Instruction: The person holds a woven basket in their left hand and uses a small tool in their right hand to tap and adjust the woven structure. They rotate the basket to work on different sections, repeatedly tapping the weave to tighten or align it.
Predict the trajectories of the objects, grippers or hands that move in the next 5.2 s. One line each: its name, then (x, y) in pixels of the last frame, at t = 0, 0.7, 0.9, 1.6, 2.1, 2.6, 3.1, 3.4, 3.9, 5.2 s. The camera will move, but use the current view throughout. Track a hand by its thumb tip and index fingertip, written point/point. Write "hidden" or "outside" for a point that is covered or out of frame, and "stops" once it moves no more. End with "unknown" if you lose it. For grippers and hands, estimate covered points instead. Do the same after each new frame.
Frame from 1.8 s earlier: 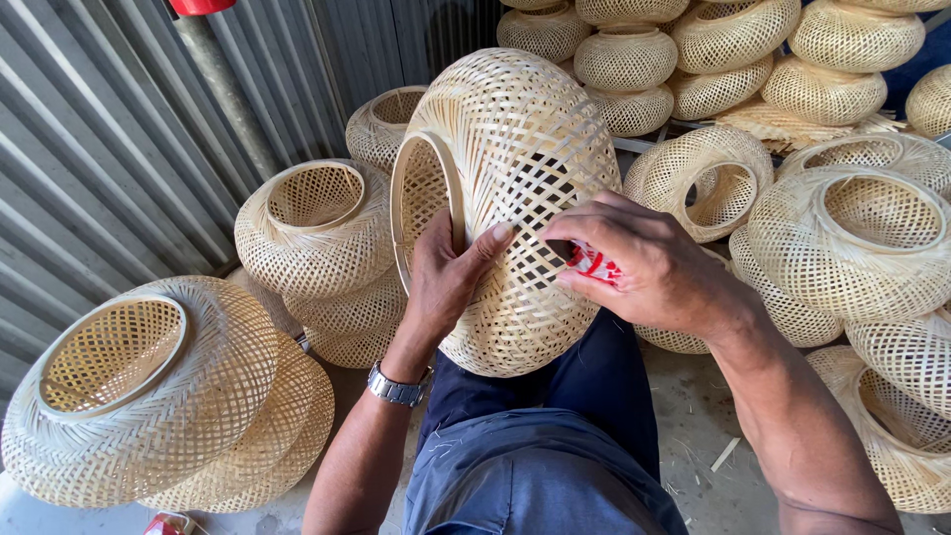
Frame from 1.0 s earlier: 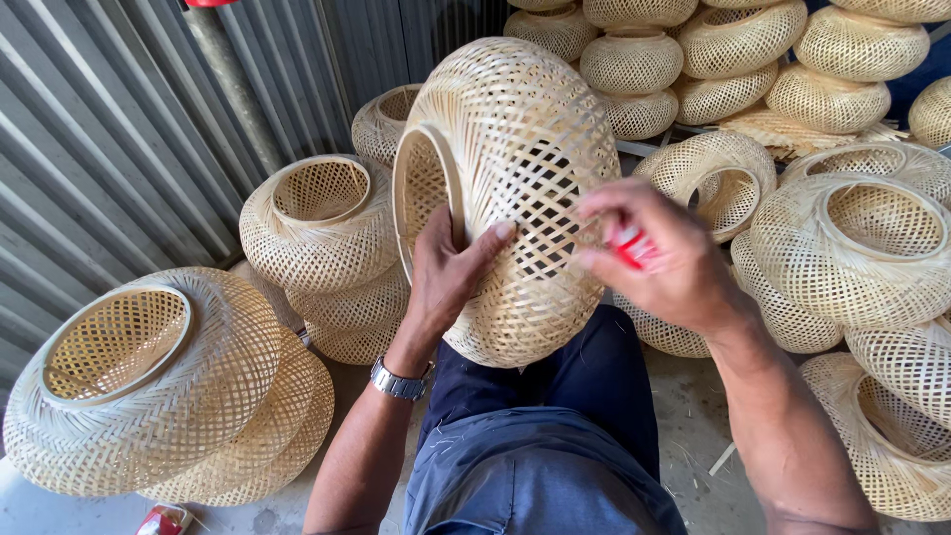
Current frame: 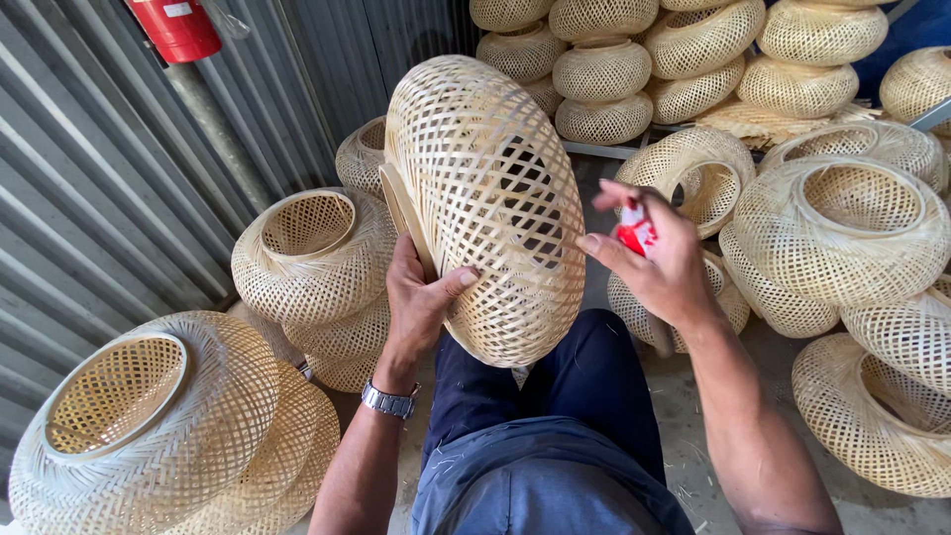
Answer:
woven bamboo basket: (487, 208) (493, 231) (494, 228) (487, 233) (487, 226) (489, 219) (492, 227) (493, 230) (500, 231) (499, 177)
wood-handled knife with red and white wrap: (639, 241) (577, 277) (573, 276) (564, 283) (589, 267) (582, 275) (626, 234) (611, 270) (594, 285) (628, 247)
left hand: (474, 272)/(444, 223) (477, 274)/(456, 233) (473, 272)/(453, 219) (481, 267)/(459, 230) (482, 278)/(457, 224) (479, 278)/(455, 217) (470, 297)/(445, 228) (464, 290)/(445, 234) (469, 287)/(454, 234) (390, 248)/(440, 226)
right hand: (586, 244)/(604, 185) (548, 285)/(524, 240) (549, 289)/(530, 244) (546, 302)/(526, 260) (553, 286)/(537, 241) (554, 291)/(538, 253) (573, 248)/(590, 190) (552, 285)/(561, 235) (552, 305)/(550, 258) (604, 281)/(599, 169)

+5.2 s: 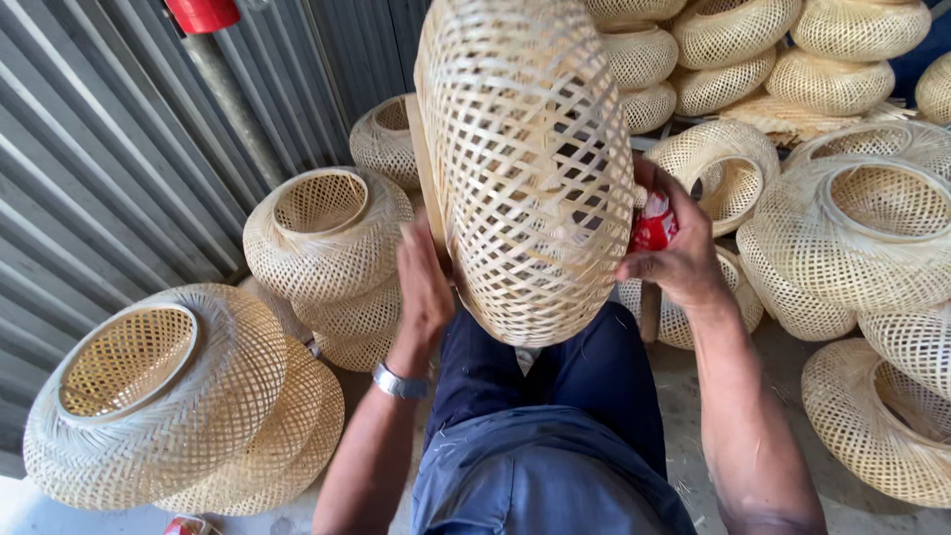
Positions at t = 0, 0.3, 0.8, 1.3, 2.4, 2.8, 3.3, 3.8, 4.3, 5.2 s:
woven bamboo basket: (523, 160) (509, 206) (461, 162) (462, 155) (475, 177) (478, 190) (475, 240) (481, 248) (490, 249) (469, 233)
wood-handled knife with red and white wrap: (652, 238) (626, 240) (617, 283) (610, 283) (625, 221) (613, 230) (594, 260) (604, 277) (548, 278) (584, 270)
left hand: (409, 228)/(458, 209) (410, 159)/(447, 159) (384, 159)/(413, 153) (374, 158)/(404, 145) (400, 188)/(423, 172) (426, 210)/(433, 189) (453, 247)/(445, 227) (476, 260)/(453, 228) (492, 258)/(470, 226) (488, 246)/(457, 210)
right hand: (626, 271)/(626, 157) (585, 250)/(600, 184) (589, 278)/(586, 194) (580, 290)/(579, 192) (580, 211)/(588, 166) (569, 218)/(566, 184) (561, 245)/(555, 238) (563, 295)/(559, 241) (533, 301)/(506, 255) (581, 295)/(567, 240)

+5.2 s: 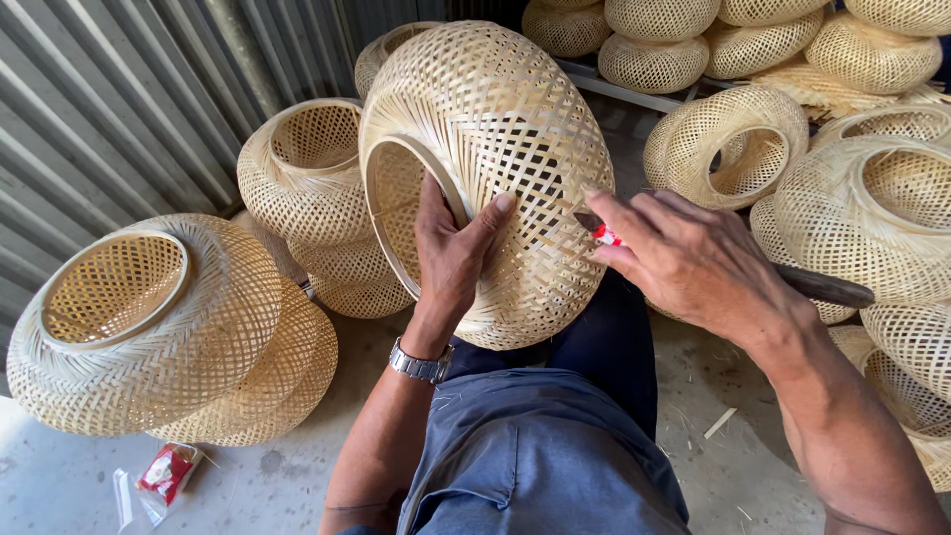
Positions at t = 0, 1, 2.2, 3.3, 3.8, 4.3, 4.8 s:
woven bamboo basket: (487, 184) (488, 174) (470, 169) (486, 161) (494, 185) (474, 217) (454, 219)
wood-handled knife with red and white wrap: (612, 236) (640, 276) (581, 228) (663, 230) (620, 239) (581, 259) (558, 269)
left hand: (508, 200)/(474, 157) (437, 184)/(433, 149) (471, 196)/(439, 145) (430, 189)/(427, 146) (438, 228)/(433, 189) (442, 268)/(390, 214) (440, 276)/(401, 223)
right hand: (605, 264)/(597, 201) (630, 250)/(624, 198) (571, 250)/(544, 174) (654, 172)/(647, 146) (584, 233)/(583, 177) (554, 278)/(558, 199) (535, 302)/(531, 212)

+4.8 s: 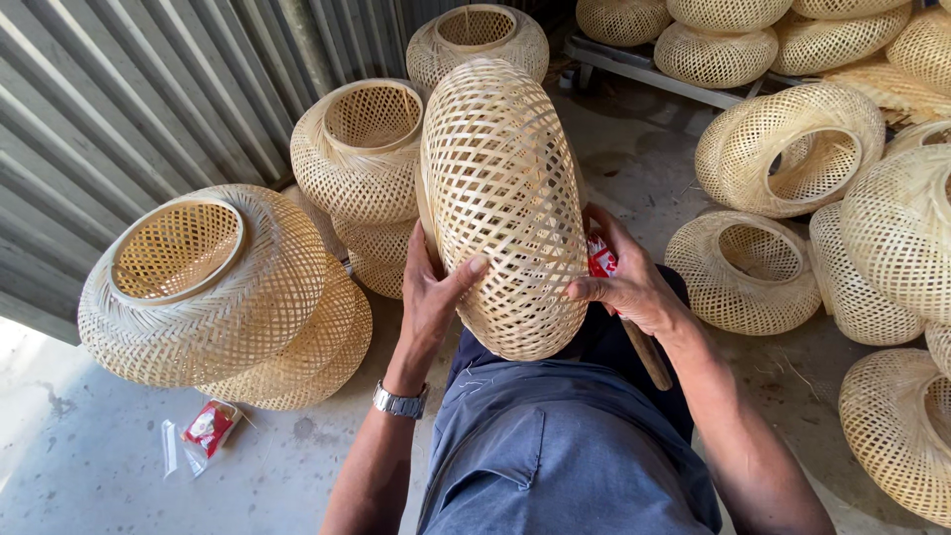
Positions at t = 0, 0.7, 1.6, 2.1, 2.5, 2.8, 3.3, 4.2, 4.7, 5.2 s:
woven bamboo basket: (502, 208) (522, 186) (540, 145) (552, 169) (558, 184) (557, 186) (558, 161) (573, 122) (564, 144) (566, 145)
wood-handled knife with red and white wrap: (603, 267) (638, 261) (657, 244) (638, 246) (624, 249) (625, 248) (732, 198) (684, 226) (662, 215) (647, 221)
left hand: (485, 264)/(447, 209) (466, 269)/(456, 222) (434, 139)/(472, 139) (457, 130)/(484, 146) (477, 126)/(505, 145) (480, 121)/(505, 145) (462, 123)/(491, 138) (463, 86)/(499, 96) (477, 85)/(507, 105) (484, 86)/(514, 112)
right hand: (578, 299)/(579, 207) (612, 237)/(598, 214) (619, 271)/(631, 181) (600, 244)/(595, 194) (593, 254)/(581, 206) (597, 254)/(590, 210) (674, 199)/(702, 133) (657, 228)/(648, 182) (623, 214)/(623, 169) (620, 221)/(619, 179)

